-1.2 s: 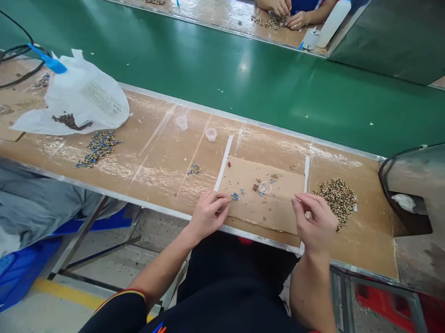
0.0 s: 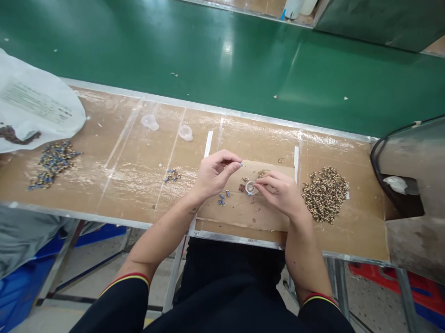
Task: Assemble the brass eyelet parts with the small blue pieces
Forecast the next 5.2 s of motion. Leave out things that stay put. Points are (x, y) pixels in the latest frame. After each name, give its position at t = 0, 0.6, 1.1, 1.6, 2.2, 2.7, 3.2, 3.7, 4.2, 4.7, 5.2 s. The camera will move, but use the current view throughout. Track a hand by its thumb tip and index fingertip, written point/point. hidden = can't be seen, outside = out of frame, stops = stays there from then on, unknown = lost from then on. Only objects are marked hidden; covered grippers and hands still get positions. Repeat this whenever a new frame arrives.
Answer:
thin wooden toothpick: (256, 185) (255, 186) (277, 176) (265, 178) (264, 179) (253, 187) (253, 187) hidden hidden hidden hidden
small blue piece: (241, 165) (242, 166) (249, 175) (252, 179) (252, 179) (243, 169) (241, 167) (243, 170) (251, 180) (254, 181) (254, 186)
brass eyelet part: hidden hidden hidden hidden hidden hidden hidden hidden (310, 184) (265, 182) (260, 186)
left hand: (242, 163)/(240, 164) (246, 170)/(246, 163) (251, 178)/(251, 175) (252, 182)/(253, 179) (254, 182)/(254, 180) (248, 171)/(242, 171) (246, 169)/(241, 169) (245, 172)/(238, 169) (255, 183)/(247, 180) (255, 184)/(251, 176) (254, 186)/(255, 186)
right hand: (254, 184)/(252, 185) (253, 184)/(252, 187) (295, 174)/(289, 177) (274, 177)/(272, 178) (274, 178)/(273, 180) (254, 188)/(250, 189) (253, 188)/(249, 190) (319, 200)/(314, 195) (314, 185)/(306, 184) (266, 185)/(269, 179) (260, 188)/(265, 187)

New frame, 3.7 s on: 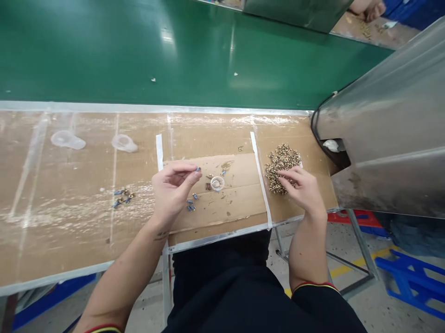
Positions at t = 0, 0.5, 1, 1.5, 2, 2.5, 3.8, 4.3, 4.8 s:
small blue piece: (199, 169) (209, 177) (213, 178) (215, 183) (213, 185) (215, 182) (213, 187) (212, 187) (212, 182)
brass eyelet part: hidden (268, 165) (224, 175) (220, 181) (218, 183) (218, 181) (214, 184) stops
left hand: (202, 171)/(195, 169) (213, 180)/(206, 179) (215, 181)/(209, 174) (215, 183)/(215, 182) (213, 185)/(210, 189) (217, 187)/(215, 178) (213, 189)/(216, 185) (212, 189)/(215, 188) (212, 182)/(216, 186)
right hand: (279, 177)/(275, 173) (271, 165)/(265, 166) (226, 178)/(227, 171) (222, 183)/(224, 180) (218, 185)/(221, 185) (220, 182)/(219, 177) (216, 187)/(209, 187) (213, 187)/(208, 187) (219, 180)/(206, 179)

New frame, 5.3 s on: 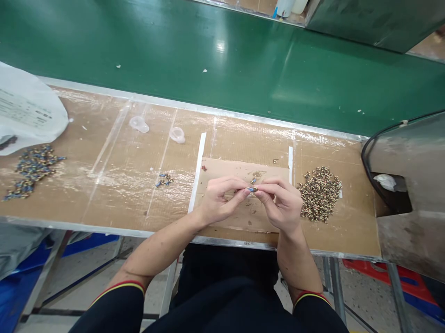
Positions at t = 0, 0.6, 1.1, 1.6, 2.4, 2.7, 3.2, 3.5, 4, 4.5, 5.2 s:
thin wooden toothpick: hidden hidden hidden (252, 193) (248, 187) (265, 185) (258, 185) (257, 186) (255, 187) (269, 190) hidden
small blue piece: (252, 189) (200, 189) hidden hidden hidden hidden hidden hidden hidden hidden hidden
brass eyelet part: (254, 189) (206, 189) hidden hidden hidden hidden hidden hidden hidden hidden hidden
small blue piece: hidden hidden hidden hidden (236, 181) (239, 178) (242, 186) (243, 186) (244, 187) (243, 188) (237, 176)
left hand: (251, 190)/(253, 193) (199, 189)/(203, 192) (180, 187)/(171, 200) (215, 198)/(221, 202) (233, 183)/(234, 186) (239, 181)/(238, 179) (241, 186)/(243, 186) (241, 188)/(244, 189) (242, 188)/(245, 190) (242, 188)/(245, 188) (236, 176)/(239, 176)
right hand: (254, 189)/(250, 189) (303, 187)/(305, 180) (266, 200)/(265, 195) (253, 196)/(252, 196) (247, 187)/(248, 193) (271, 183)/(267, 188) (269, 183)/(267, 189) (266, 184)/(265, 188) (264, 185)/(263, 189) (276, 186)/(274, 190) (286, 169)/(275, 163)

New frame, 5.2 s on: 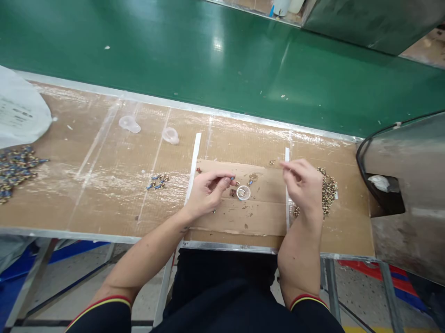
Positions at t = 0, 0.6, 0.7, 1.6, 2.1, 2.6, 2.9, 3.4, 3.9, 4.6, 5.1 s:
small blue piece: (232, 179) (233, 179) (232, 178) (238, 186) (238, 188) (238, 190) (237, 194) (236, 195) (232, 190) (237, 193) (235, 194)
brass eyelet part: hidden hidden hidden (248, 188) (244, 190) (241, 191) stops
left hand: (231, 179)/(235, 178) (231, 179)/(234, 177) (230, 178)/(234, 177) (238, 190)/(239, 187) (237, 189)/(238, 189) (237, 190)/(240, 191) (235, 195)/(238, 189) (235, 195)/(235, 196) (232, 192)/(233, 192) (238, 196)/(243, 193) (237, 196)/(241, 194)
right hand: (282, 170)/(271, 164) (272, 160)/(270, 157) (267, 162)/(264, 158) (247, 192)/(245, 195) (244, 193)/(245, 193) (243, 193)/(238, 195) (244, 197)/(235, 201) (243, 197)/(234, 201) (240, 200)/(249, 182) (241, 193)/(237, 194) (239, 194)/(232, 194)

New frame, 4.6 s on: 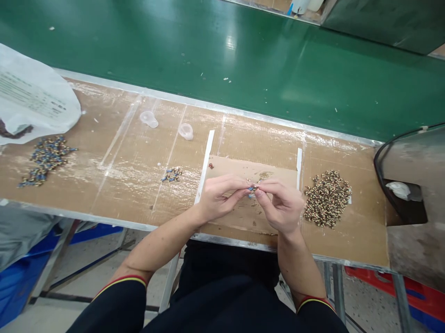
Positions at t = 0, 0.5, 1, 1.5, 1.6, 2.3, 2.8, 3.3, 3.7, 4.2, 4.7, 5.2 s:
thin wooden toothpick: hidden hidden hidden hidden hidden hidden hidden hidden hidden hidden (253, 188) (289, 185)
small blue piece: (250, 189) (249, 190) (250, 184) (254, 186) (253, 188) (251, 190) (241, 176) hidden hidden hidden hidden hidden
brass eyelet part: (254, 188) (252, 188) (254, 183) (258, 187) (258, 188) (254, 190) (245, 177) hidden hidden hidden hidden hidden
small blue piece: hidden hidden hidden hidden hidden hidden hidden hidden hidden (223, 201) (249, 172) (250, 178)
left hand: (251, 192)/(257, 189) (250, 192)/(255, 190) (252, 187)/(251, 186) (254, 194)/(255, 184) (253, 191)/(254, 188) (250, 192)/(253, 192) (234, 178)/(236, 179) (177, 180)/(171, 193) (216, 203)/(222, 200) (218, 203)/(220, 205) (247, 175)/(251, 174) (252, 181)/(248, 178)
right hand: (255, 190)/(251, 190) (253, 191)/(247, 189) (259, 187)/(253, 179) (258, 186)/(252, 183) (258, 187)/(252, 186) (254, 190)/(247, 190) (260, 184)/(259, 172) (282, 177)/(282, 186) (246, 189)/(240, 185) (245, 188)/(241, 191) (253, 187)/(252, 190) (300, 180)/(297, 188)

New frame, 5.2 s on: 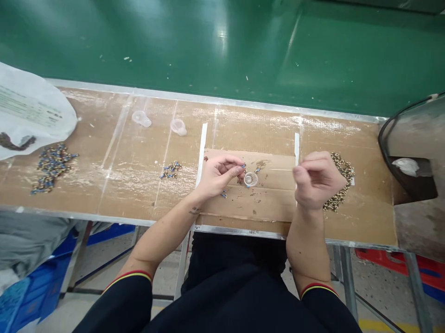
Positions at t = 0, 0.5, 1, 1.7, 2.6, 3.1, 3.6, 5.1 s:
thin wooden toothpick: (282, 169) (268, 176) (266, 175) (266, 176) hidden hidden hidden hidden
small blue piece: (243, 166) (252, 175) (253, 175) (253, 175) (240, 165) (242, 170) stops
left hand: (245, 169)/(243, 166) (254, 175)/(255, 173) (257, 176)/(257, 175) (256, 176)/(257, 175) (243, 164)/(238, 163) (246, 173)/(239, 168) (244, 171)/(238, 168) (247, 178)/(238, 166)
right hand: (292, 163)/(291, 172) (277, 171)/(277, 180) (273, 170)/(276, 180) (276, 170)/(278, 179) (291, 172)/(287, 165) (312, 160)/(307, 162) (316, 157)/(311, 158) (247, 173)/(247, 171)

